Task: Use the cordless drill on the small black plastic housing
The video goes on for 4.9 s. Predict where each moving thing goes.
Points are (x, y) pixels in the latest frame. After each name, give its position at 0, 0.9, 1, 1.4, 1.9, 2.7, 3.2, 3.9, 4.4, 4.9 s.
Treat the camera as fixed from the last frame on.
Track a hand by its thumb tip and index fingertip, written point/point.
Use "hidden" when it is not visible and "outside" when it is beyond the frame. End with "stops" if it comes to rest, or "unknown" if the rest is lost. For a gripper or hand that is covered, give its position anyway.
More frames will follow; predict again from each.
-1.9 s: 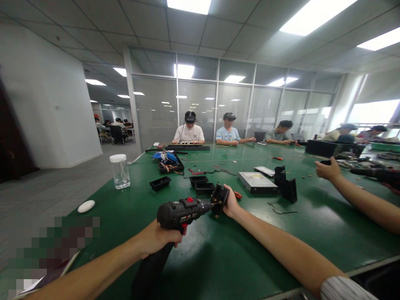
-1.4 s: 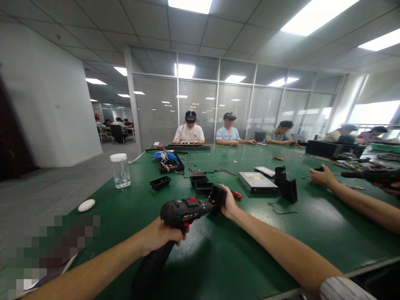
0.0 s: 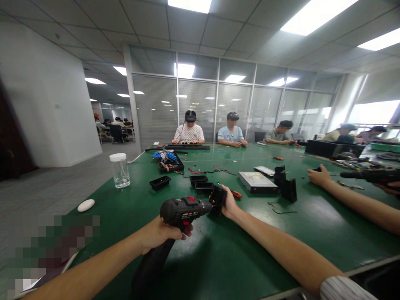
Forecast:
black and red cordless drill: (176, 215) (166, 196) (162, 193) (156, 189) (153, 183) (168, 206) (171, 211) (176, 222) stops
left hand: (181, 238)/(193, 226) (171, 202)/(181, 197) (169, 198)/(178, 192) (164, 191)/(174, 188) (161, 190)/(169, 185) (174, 216)/(183, 213) (179, 223)/(185, 222) (183, 239)/(189, 236) stops
right hand: (222, 187)/(215, 191) (224, 186)/(220, 190) (224, 188)/(222, 190) (216, 195)/(212, 197) (162, 228)/(162, 234) (203, 230)/(202, 235) (218, 191)/(223, 199) (227, 185)/(221, 189) (227, 186)/(218, 187) (229, 186)/(218, 185)

